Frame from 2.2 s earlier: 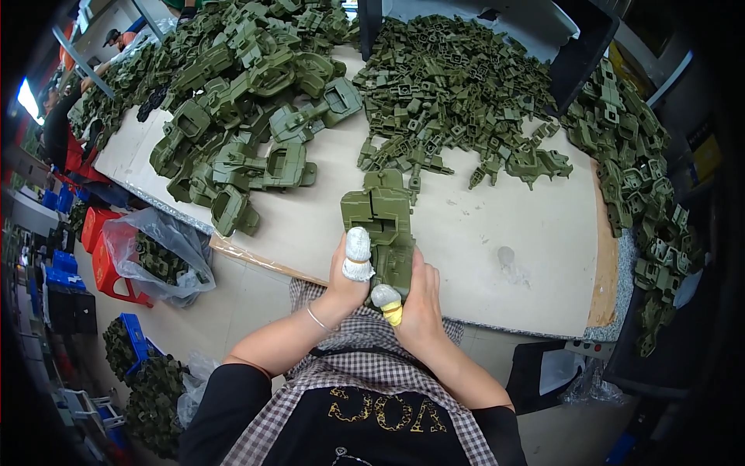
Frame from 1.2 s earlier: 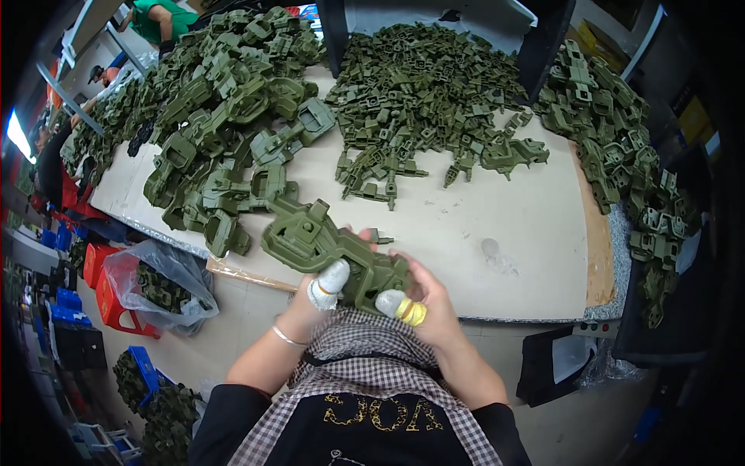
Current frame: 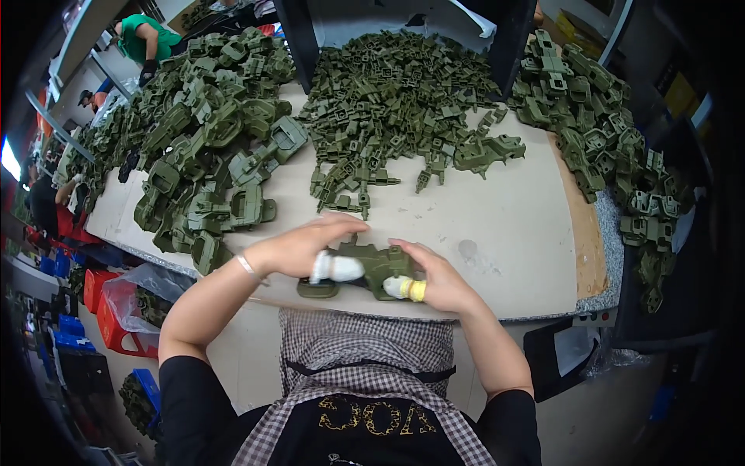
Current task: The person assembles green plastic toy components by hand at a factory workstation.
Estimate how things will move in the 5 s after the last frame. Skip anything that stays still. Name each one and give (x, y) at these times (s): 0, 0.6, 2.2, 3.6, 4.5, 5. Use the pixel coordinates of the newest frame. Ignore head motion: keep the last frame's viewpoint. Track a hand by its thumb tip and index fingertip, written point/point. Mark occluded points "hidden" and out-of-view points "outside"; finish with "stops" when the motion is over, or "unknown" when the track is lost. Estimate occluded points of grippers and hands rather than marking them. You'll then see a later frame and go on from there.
heap of green plastic shells: (594, 128) (594, 128) (618, 158) (598, 149) (551, 148) (568, 146)
left hand: (348, 268)/(365, 227) (331, 281)/(334, 253) unknown
right hand: (395, 287)/(394, 245) (359, 280)/(352, 253) (652, 258)/(657, 265) (640, 240)/(656, 248) (639, 226)/(648, 224) (647, 209)/(653, 208)

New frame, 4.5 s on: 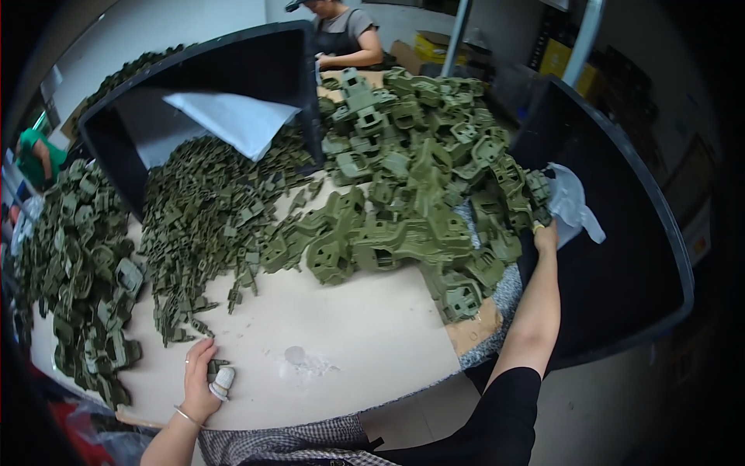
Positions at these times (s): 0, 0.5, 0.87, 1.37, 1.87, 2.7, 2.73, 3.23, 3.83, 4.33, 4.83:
crumpled white plastic sheet: (573, 204) (573, 204) (566, 281) (584, 239) (549, 245) (517, 266) (518, 267) (425, 205) (364, 224) stops
green plastic shell half: hidden (535, 173) (568, 226) (568, 226) (582, 261) (532, 218) (535, 218) (380, 175) hidden hidden hidden
green plastic shell half: hidden hidden hidden hidden hidden (200, 316) (197, 324) (188, 369) (185, 403) (210, 436) (233, 453)
left hand: (232, 371)/(219, 348) (300, 270)/(305, 235) (299, 260)/(305, 235) (320, 254)/(320, 214) (398, 261)/(426, 221) (182, 306)/(212, 297) (179, 318)/(208, 309) (164, 365)/(199, 361) (166, 398)/(196, 392) (218, 450)/(213, 414) (220, 446)/(234, 428)
right hand: (546, 223)/(557, 215) (545, 208)/(554, 201) (507, 226)/(532, 214) (494, 253)/(522, 222) (560, 266)/(574, 260) (521, 263)/(533, 249) (518, 267)/(530, 251) (396, 221)/(405, 189) (239, 372)/(223, 354) (251, 421)/(221, 407) (257, 443)/(239, 434)

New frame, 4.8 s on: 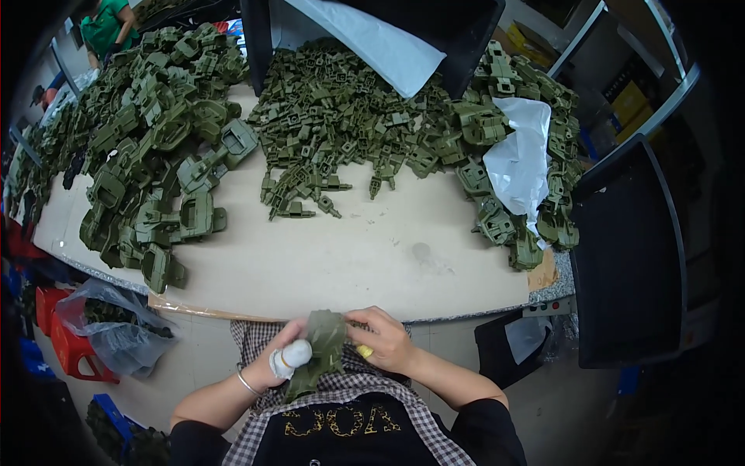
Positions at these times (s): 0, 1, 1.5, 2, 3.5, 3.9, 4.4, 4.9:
green plastic shell half: (318, 352) (350, 364) (331, 295) (266, 281) (298, 269) (269, 266) (267, 264) (246, 273)
small green plastic peg part: (327, 206) (327, 206) (327, 206) (344, 221) hidden hidden (295, 293) (274, 303)
left hand: (310, 342)/(321, 322) (343, 384)/(340, 358) (305, 341)/(314, 305) (230, 306)/(277, 306) (289, 307)/(296, 270) (254, 285)/(281, 264) (247, 288)/(271, 258) (226, 294)/(256, 273)
right hand: (350, 340)/(339, 326) (356, 359)/(355, 344) (362, 277)/(364, 268) (365, 248)/(363, 237) (328, 309)/(326, 298) (419, 172)/(438, 153) (435, 177)/(434, 161) (432, 155)/(411, 135)

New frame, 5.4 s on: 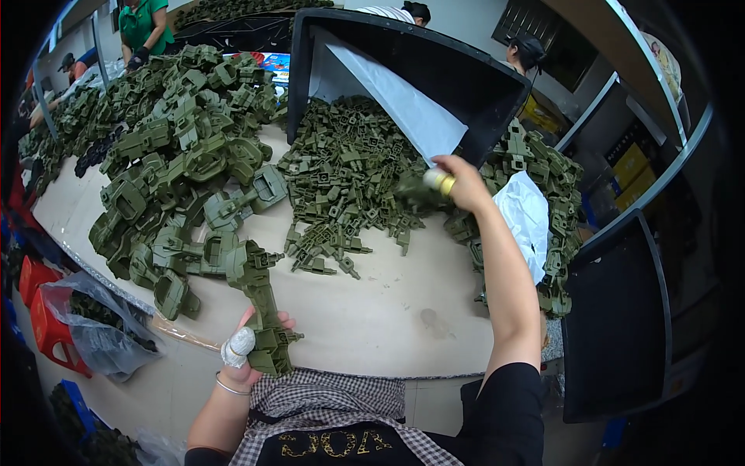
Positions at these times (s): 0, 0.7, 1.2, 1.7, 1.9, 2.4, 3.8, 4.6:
green plastic shell half: (262, 306) (271, 312) (279, 353) (278, 359) (277, 358) (273, 355) (272, 356) (291, 368)
small green plastic peg part: (289, 337) (313, 336) hidden hidden hidden hidden hidden hidden
green plastic shell half: (421, 192) (383, 293) (320, 355) (318, 358) (317, 356) (310, 357) (304, 358) (318, 368)
left hand: (241, 322)/(267, 304) (245, 321)/(290, 298) (273, 353)/(299, 310) (277, 347)/(292, 316) (270, 342)/(285, 319) (272, 338)/(285, 315) (269, 346)/(285, 321) (278, 339)/(304, 325)
right hand: (437, 185)/(433, 162) (385, 278)/(389, 232) (309, 373)/(331, 313) (311, 385)/(329, 323) (308, 385)/(330, 322) (304, 385)/(330, 327) (298, 386)/(329, 325) (311, 365)/(322, 321)

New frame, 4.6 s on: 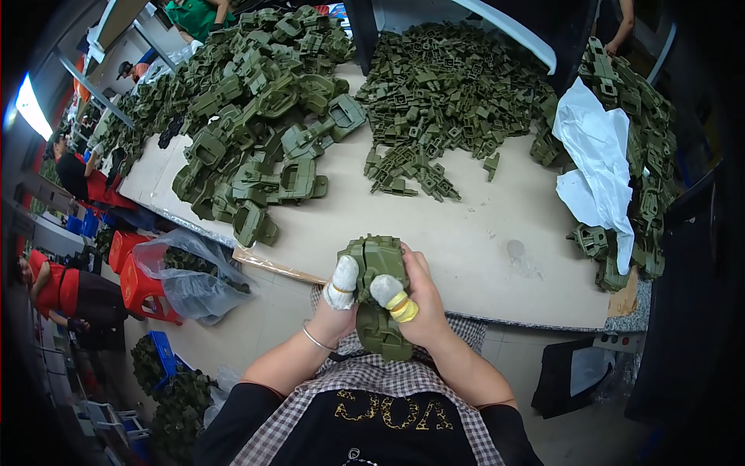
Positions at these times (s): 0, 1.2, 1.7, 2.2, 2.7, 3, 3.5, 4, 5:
green plastic shell half: (357, 291) (359, 294) (355, 286) (351, 269) (354, 263) (359, 265) (358, 278) (353, 273) (399, 269)
green plastic shell half: (387, 294) (393, 295) (396, 287) (391, 271) (385, 263) (390, 266) (387, 276) (373, 272) (407, 258)
left hand: (345, 258)/(378, 247) (353, 250)/(374, 245) (357, 235)/(380, 230) (351, 209)/(375, 214) (345, 210)/(370, 209) (365, 235)/(370, 217) (373, 264)/(373, 237) (321, 238)/(356, 223) (403, 265)/(411, 243)
right hand: (379, 290)/(397, 243) (388, 291)/(394, 243) (392, 280)/(397, 230) (385, 264)/(389, 220) (376, 257)/(403, 204) (376, 260)/(404, 213) (370, 282)/(399, 231) (388, 278)/(420, 218) (435, 276)/(428, 236)

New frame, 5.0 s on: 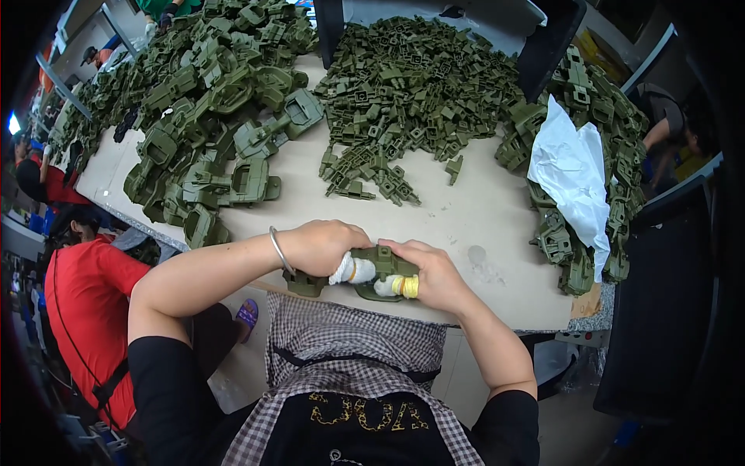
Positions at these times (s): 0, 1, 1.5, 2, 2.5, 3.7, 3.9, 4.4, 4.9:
green plastic shell half: (355, 277) (366, 261) (354, 248) hidden hidden hidden hidden hidden hidden
green plastic shell half: (363, 266) (370, 250) (359, 238) hidden hidden hidden hidden hidden hidden
green plastic shell half: hidden hidden hidden (511, 138) (489, 93) (297, 312) (304, 308) (345, 321) (389, 329)
left hand: (360, 273)/(367, 249) (323, 274)/(328, 229) (307, 260)/(307, 217) (168, 140)/(144, 120) (280, 214)/(269, 167) (267, 265)/(314, 265) (272, 268)/(325, 278) (346, 337)/(343, 283) (365, 350)/(374, 325)
right hand: (392, 283)/(385, 243) (340, 258)/(342, 224) (349, 263)/(345, 209) (518, 128)/(537, 101) (537, 130)/(533, 119) (436, 200)/(447, 181) (424, 211)/(426, 201) (372, 317)/(367, 307) (400, 333)/(394, 307)

